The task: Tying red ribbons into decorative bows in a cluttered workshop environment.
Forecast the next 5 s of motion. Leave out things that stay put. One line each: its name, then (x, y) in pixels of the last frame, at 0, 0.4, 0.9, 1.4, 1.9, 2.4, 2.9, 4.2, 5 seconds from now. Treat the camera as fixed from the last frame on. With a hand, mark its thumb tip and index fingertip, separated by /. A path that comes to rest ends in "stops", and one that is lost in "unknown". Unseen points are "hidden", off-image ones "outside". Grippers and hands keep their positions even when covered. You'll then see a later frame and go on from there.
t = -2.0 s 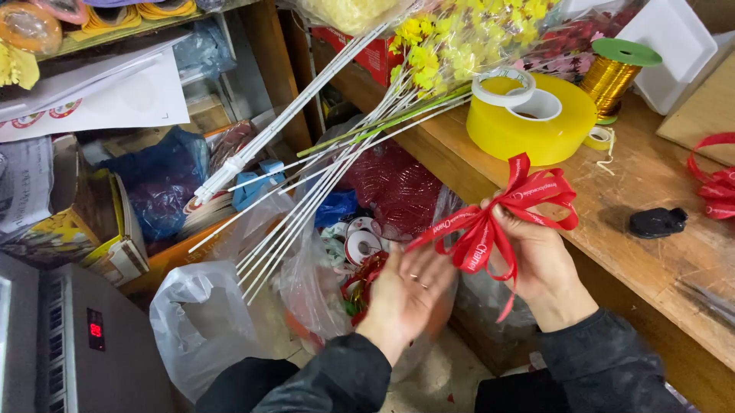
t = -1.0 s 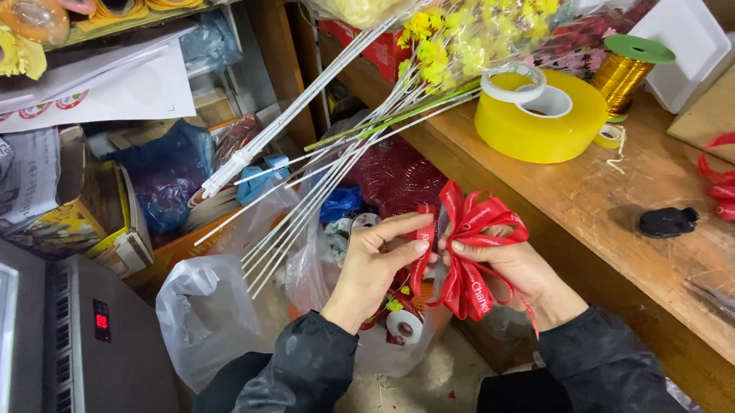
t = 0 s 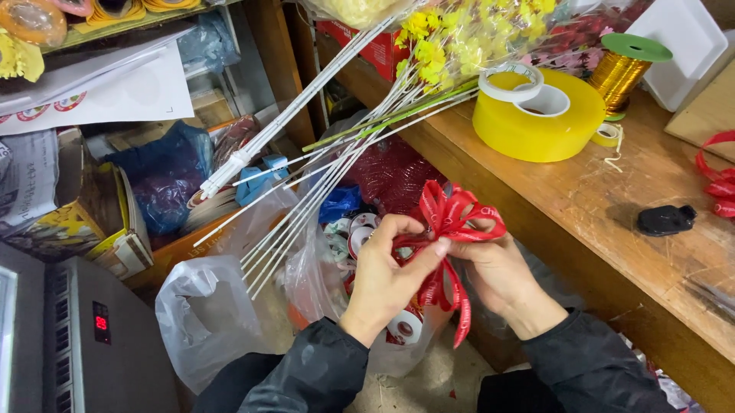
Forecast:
red printed ribbon bow: (446, 239) (433, 239) (436, 236) (417, 232) (339, 204) (305, 197) (267, 190) (377, 234) (374, 244)
gold twist tie: hidden hidden hidden hidden hidden hidden hidden (420, 206) (395, 275)
left hand: (447, 247)/(422, 227) (428, 259)/(416, 239) (426, 247)/(423, 240) (412, 246)/(403, 239) (353, 222)/(338, 212) (311, 218)/(301, 212) (272, 209)/(265, 204) (386, 238)/(381, 233) (374, 255)/(367, 250)
right hand: (439, 245)/(446, 213) (422, 248)/(437, 225) (427, 240)/(445, 223) (429, 241)/(437, 223) (470, 270)/(467, 258) (370, 316)/(366, 312) (346, 324)/(353, 336) (441, 261)/(421, 252) (431, 292)/(418, 287)

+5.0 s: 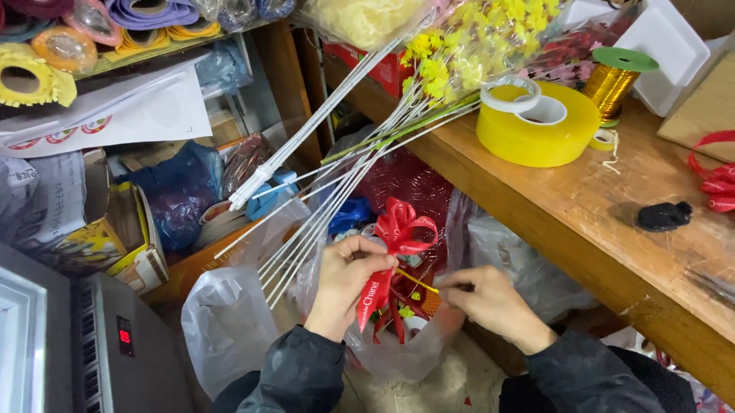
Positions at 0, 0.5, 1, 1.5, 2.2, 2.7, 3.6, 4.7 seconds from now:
red printed ribbon bow: (393, 249) (403, 259) (403, 251) (422, 257) (405, 250) (422, 260) (436, 285) (466, 267)
gold twist tie: (413, 279) (419, 262) (404, 262) (430, 279) (432, 249) (462, 255) (470, 282) (473, 255)
left hand: (393, 259)/(387, 255) (417, 262)/(405, 251) (402, 258)/(398, 252) (403, 272)/(414, 268) (413, 253)/(417, 237) (430, 259)/(434, 243) (446, 278)/(455, 264) (470, 275)/(466, 264)
right hand: (447, 294)/(434, 290) (440, 271)/(428, 266) (430, 279)/(426, 267) (439, 276)/(414, 268) (458, 256)/(450, 249) (449, 259)/(448, 246) (459, 282)/(458, 278) (478, 248)/(476, 254)

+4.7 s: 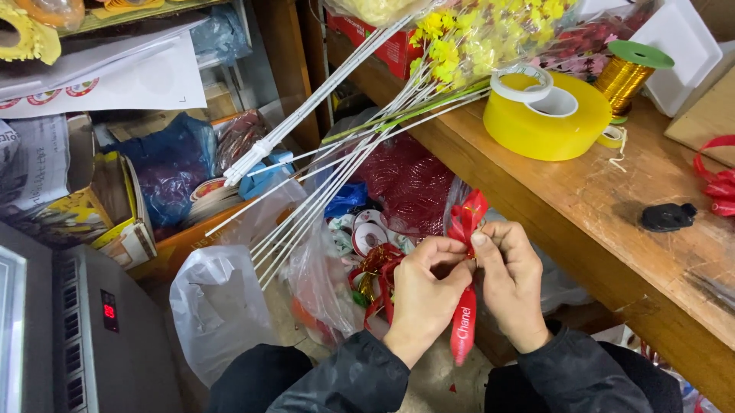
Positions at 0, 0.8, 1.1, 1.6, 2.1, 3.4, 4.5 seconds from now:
red printed ribbon bow: (467, 255) (463, 265) (466, 263) (462, 260) (444, 246) (462, 270) (462, 259)
gold twist tie: (475, 243) (474, 234) (474, 237) (469, 239) (465, 241) (480, 279) (466, 265)
left hand: (472, 262)/(468, 252) (457, 246)/(465, 256) (467, 260)/(471, 253) (468, 265)/(469, 258) (444, 249)/(441, 247) (458, 264)/(458, 255) (452, 264)/(456, 260)
right hand: (480, 236)/(478, 242) (481, 242)/(478, 245) (476, 245)/(474, 246) (481, 245)/(478, 244) (491, 241)/(486, 212) (474, 261)/(470, 258) (481, 275)/(472, 265)

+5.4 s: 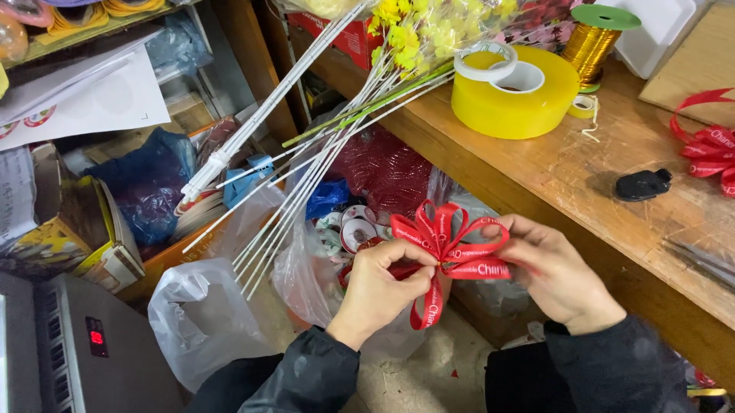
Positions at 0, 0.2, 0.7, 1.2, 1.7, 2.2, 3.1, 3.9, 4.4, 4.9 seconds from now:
red printed ribbon bow: (442, 258) (433, 252) (417, 236) (427, 243) (454, 242) (442, 247) (434, 252) (434, 258) (426, 250) (434, 248)
gold twist tie: (443, 266) (432, 254) (417, 236) (427, 246) (454, 245) (443, 249) hidden hidden hidden hidden
left hand: (430, 270)/(436, 266) (422, 259)/(424, 256) (409, 246)/(410, 234) (418, 254)/(424, 244) (397, 225)/(383, 210) (439, 264)/(426, 239) (434, 258)/(428, 243) (431, 265)/(430, 253) (427, 260)/(421, 245) (425, 238)/(426, 235)
right hand: (494, 247)/(486, 235) (465, 274)/(464, 253) (485, 239)/(481, 227) (430, 266)/(434, 241) (461, 239)/(459, 245) (441, 255)/(434, 240) (459, 242)/(459, 217) (436, 266)/(440, 252) (435, 246)/(433, 220) (431, 241)/(433, 234)

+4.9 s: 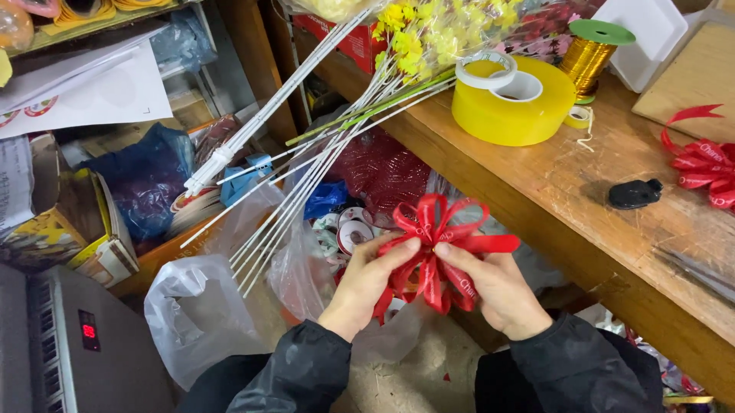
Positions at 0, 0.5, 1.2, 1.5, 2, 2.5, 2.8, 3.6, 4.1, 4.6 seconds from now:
red printed ribbon bow: (433, 250) (431, 266) (423, 239) (413, 219) (402, 209) (400, 220) (404, 223) (441, 223) (492, 177) (435, 196)
gold twist tie: hidden (431, 266) (423, 238) (413, 218) (402, 208) (400, 220) (404, 223) (441, 223) (492, 175) hidden
left hand: (425, 240)/(425, 237) (433, 280)/(428, 261) (364, 206)/(407, 224) (332, 211)/(394, 214) (381, 228)/(387, 215) (387, 228)/(379, 219) (389, 229)/(383, 229) (389, 227)/(415, 227) (438, 281)/(445, 248) (415, 267)/(432, 248)
right hand: (430, 243)/(432, 237) (440, 230)/(433, 232) (485, 203)/(446, 217) (563, 183)/(484, 191) (451, 246)/(438, 232) (435, 254)/(430, 259) (473, 225)/(459, 231) (480, 215)/(477, 212) (536, 188)/(534, 185) (482, 201)/(475, 189)

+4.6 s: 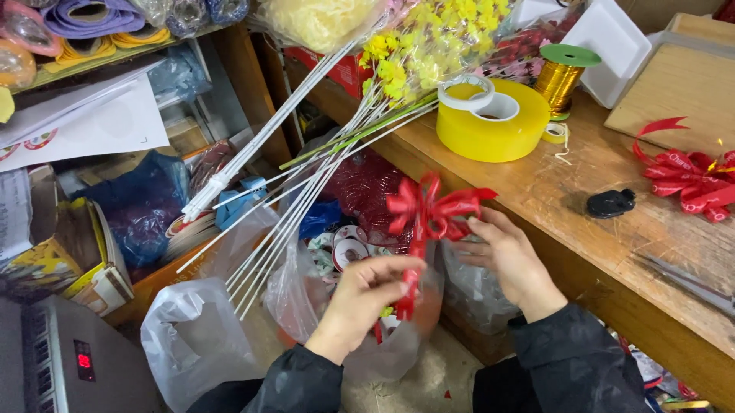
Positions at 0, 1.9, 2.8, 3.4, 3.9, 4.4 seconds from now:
red printed ribbon bow: (425, 215) (341, 255) (369, 252) (362, 247) (389, 305) (405, 334)
red-handled scissors: (693, 282) hidden (416, 309) (422, 308) (481, 324) (473, 342)
left hand: (408, 284)/(423, 265) (346, 261)/(332, 207) (379, 277)/(372, 211) (378, 278)/(370, 209) (374, 327)/(412, 270) (385, 365)/(440, 304)

